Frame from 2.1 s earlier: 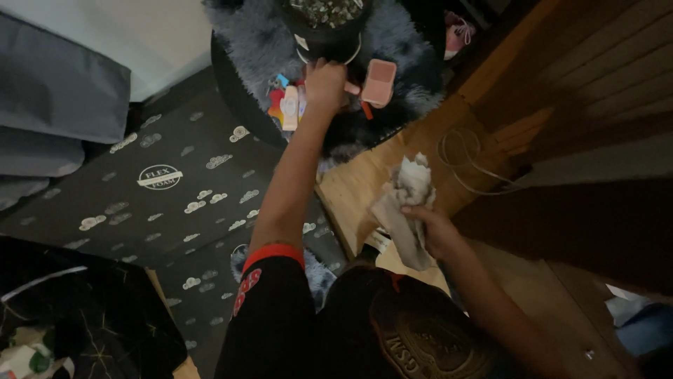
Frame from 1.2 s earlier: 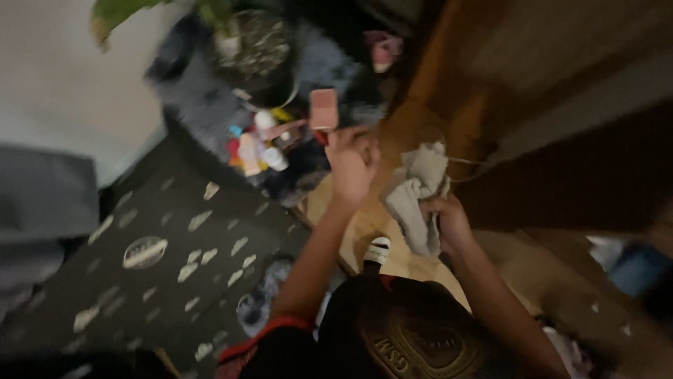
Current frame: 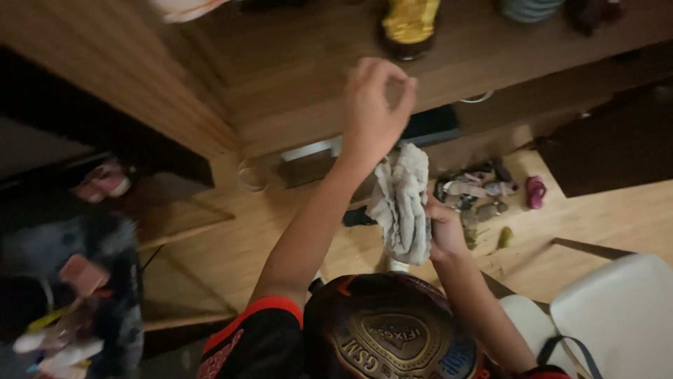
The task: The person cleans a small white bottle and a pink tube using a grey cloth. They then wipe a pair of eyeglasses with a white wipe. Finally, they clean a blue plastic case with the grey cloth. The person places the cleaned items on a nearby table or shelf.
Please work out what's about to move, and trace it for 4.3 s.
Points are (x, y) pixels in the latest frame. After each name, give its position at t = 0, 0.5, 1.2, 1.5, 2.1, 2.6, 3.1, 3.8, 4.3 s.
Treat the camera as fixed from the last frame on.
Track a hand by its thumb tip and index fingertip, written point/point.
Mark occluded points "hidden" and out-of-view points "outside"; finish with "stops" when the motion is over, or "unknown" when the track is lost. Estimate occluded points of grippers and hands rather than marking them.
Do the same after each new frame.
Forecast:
grey cloth: (403, 205) (483, 193) (509, 193) (509, 194) (502, 191) (481, 178) (301, 96) (318, 62) (318, 62)
black-framed eyeglasses: (589, 13) (589, 13) (584, 1) outside (570, 0) (438, 103) (270, 191) (290, 200) (293, 184)
left hand: (410, 83)/(403, 84) (551, 36)/(529, 25) (547, 47)/(525, 31) (544, 40)/(528, 30) (519, 43)/(510, 45) (409, 124)/(407, 126) (241, 205)/(254, 203) (266, 211)/(277, 213) (277, 207)/(283, 207)
right hand: (423, 218)/(406, 184) (489, 216)/(476, 176) (509, 211)/(492, 181) (507, 207)/(494, 184) (508, 204)/(493, 180) (500, 173)/(489, 164) (365, 97)/(342, 68) (362, 153)/(367, 152) (370, 159)/(372, 155)

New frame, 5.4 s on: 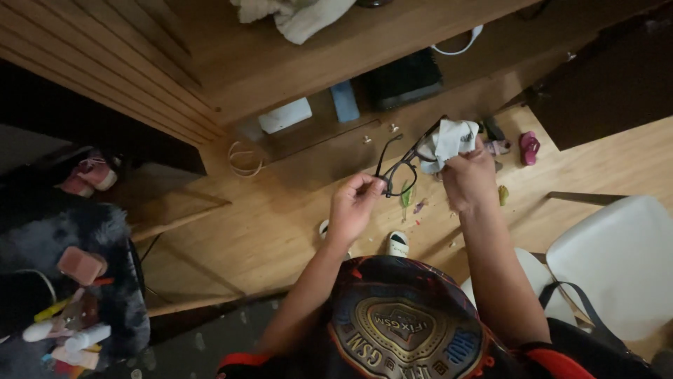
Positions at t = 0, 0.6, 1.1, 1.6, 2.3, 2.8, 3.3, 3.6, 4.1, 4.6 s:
black-framed eyeglasses: (412, 158) (423, 166) (425, 164) (416, 169) (421, 173) (416, 173) (413, 172) (407, 162) (410, 171) (414, 169)
white lens wipe: (447, 143) (458, 138) (461, 137) (485, 133) (436, 148) (425, 143) (410, 152) (457, 152) (455, 152) (445, 140)
left hand: (383, 184)/(383, 186) (402, 174)/(392, 155) (396, 151)/(397, 142) (408, 161)/(412, 157) (410, 164)/(415, 155) (409, 165)/(413, 157) (399, 167)/(405, 159) (395, 149)/(403, 142) (398, 158)/(408, 153) (403, 159)/(408, 153)
right hand: (437, 156)/(455, 128) (451, 136)/(454, 131) (450, 144)/(459, 122) (476, 128)/(487, 117) (454, 140)/(450, 134) (442, 133)/(442, 132) (423, 146)/(422, 148) (478, 145)/(480, 144) (472, 137)/(467, 137) (450, 146)/(454, 131)

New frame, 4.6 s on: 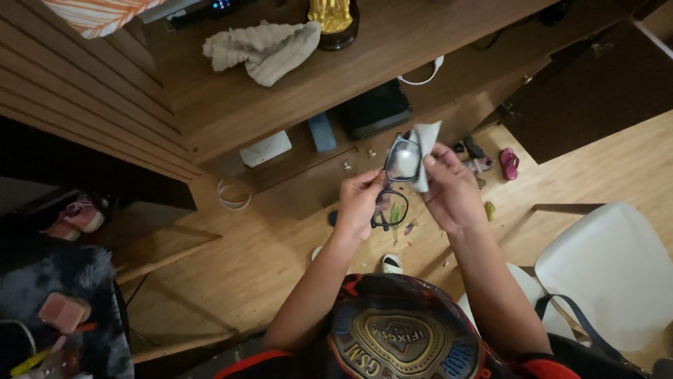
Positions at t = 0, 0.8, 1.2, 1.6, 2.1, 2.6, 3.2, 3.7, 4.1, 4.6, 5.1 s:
white lens wipe: (420, 154) (436, 146) (443, 158) (443, 163) (432, 179) (415, 173) (414, 175) (414, 175) (420, 161) (414, 168) (413, 164)
left hand: (385, 174)/(389, 168) (378, 168)/(383, 162) (388, 163)/(396, 159) (401, 173)/(402, 173) (396, 171)/(398, 169) (399, 172)/(402, 165) (395, 188)/(397, 171) (389, 179)/(401, 171) (396, 175)/(401, 169) (388, 177)/(396, 165) (392, 178)/(395, 166)
right hand: (425, 159)/(427, 145) (452, 137)/(444, 148) (448, 137)/(460, 143) (457, 130)/(451, 132) (444, 174)/(433, 159) (399, 174)/(412, 158) (400, 180)/(414, 159) (399, 178)/(414, 158) (423, 157)/(423, 148) (404, 171)/(421, 144) (408, 169)/(427, 141)

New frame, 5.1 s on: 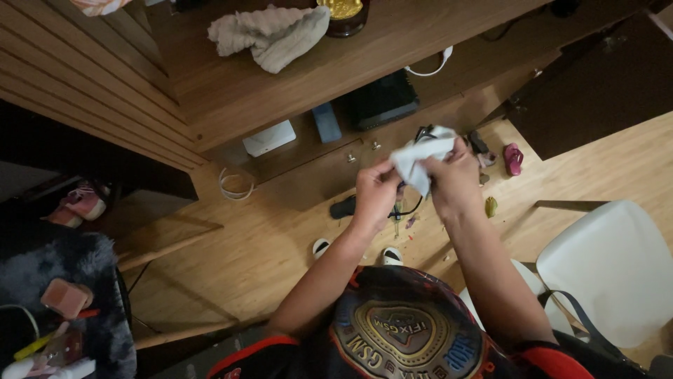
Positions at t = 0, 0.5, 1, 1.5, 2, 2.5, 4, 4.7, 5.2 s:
black-framed eyeglasses: (409, 175) (406, 171) (401, 175) (403, 175) (401, 174) (400, 174) (404, 158) (399, 124) (427, 124)
white lens wipe: (421, 157) (425, 149) (423, 147) (424, 147) (419, 148) (415, 151) (425, 158) (460, 158) (433, 154)
left hand: (398, 171)/(401, 159) (397, 166)/(401, 159) (391, 165)/(397, 160) (395, 168)/(401, 162) (394, 166)/(397, 160) (398, 162)/(403, 156) (400, 154)/(401, 146) (382, 116)/(390, 110) (419, 113)/(426, 109)
right hand: (415, 161)/(435, 134) (419, 149)/(437, 130) (414, 149)/(432, 129) (415, 146)/(436, 125) (412, 144)/(432, 124) (404, 144)/(423, 130) (423, 149)/(433, 134) (470, 149)/(468, 150) (427, 149)/(434, 136)

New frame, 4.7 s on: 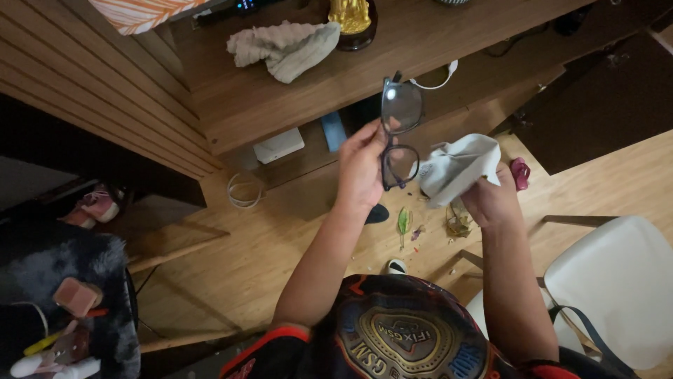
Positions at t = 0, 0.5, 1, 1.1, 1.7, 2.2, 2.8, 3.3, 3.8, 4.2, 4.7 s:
black-framed eyeglasses: (400, 135) (427, 135) (427, 137) (425, 137) (421, 139) (417, 134) (419, 144) (422, 143) (417, 131) (424, 133) (417, 118)
white lens wipe: (460, 168) (433, 164) (427, 164) (424, 169) (424, 166) (430, 162) (429, 173) (434, 172) (428, 169) (440, 161) (458, 162)
left hand: (384, 127)/(391, 122) (419, 124)/(426, 121) (418, 135)/(425, 130) (419, 134)/(424, 129) (412, 134)/(418, 128) (409, 131)/(415, 127) (411, 134)/(418, 133) (412, 135)/(418, 130) (413, 126)/(415, 120) (416, 131)/(422, 125) (404, 116)/(407, 105)
right hand: (469, 159)/(467, 161) (427, 160)/(434, 147) (418, 153)/(430, 136) (417, 149)/(428, 135) (409, 158)/(427, 137) (419, 169)/(435, 139) (409, 182)/(425, 149) (421, 168)/(434, 143) (409, 178)/(425, 149) (432, 155)/(449, 138) (454, 155)/(467, 140)

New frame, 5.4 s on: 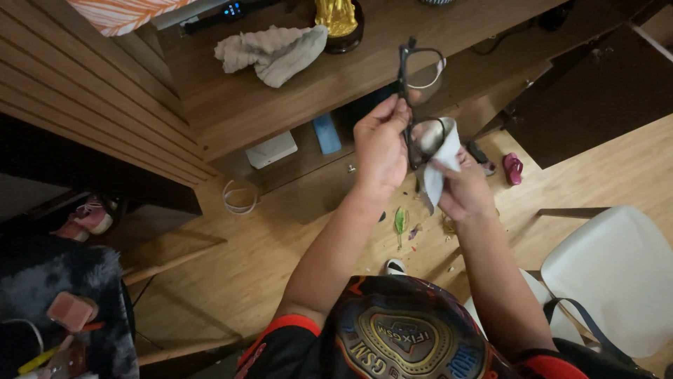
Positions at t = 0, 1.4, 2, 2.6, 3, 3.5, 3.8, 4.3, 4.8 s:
black-framed eyeglasses: (421, 105) (614, 58) (480, 67) (516, 77) (500, 93) (479, 112) (465, 121) (442, 139) (395, 170)
white lens wipe: (441, 160) (560, 173) (521, 140) (524, 142) (539, 109) (516, 120) (501, 125) (487, 118) (436, 129)
left hand: (407, 102)/(408, 92) (585, 36)/(589, 54) (483, 38)/(485, 61) (520, 51)/(525, 68) (507, 69)/(509, 76) (458, 104)/(472, 106) (460, 123)/(466, 120) (438, 134)/(440, 131) (394, 158)/(394, 156)
right hand: (432, 166)/(438, 145) (602, 161)/(582, 147) (582, 123)/(537, 118) (578, 122)/(538, 117) (583, 114)/(551, 83) (513, 120)/(520, 108) (505, 116)/(521, 102) (488, 111)/(505, 102) (422, 129)/(426, 133)

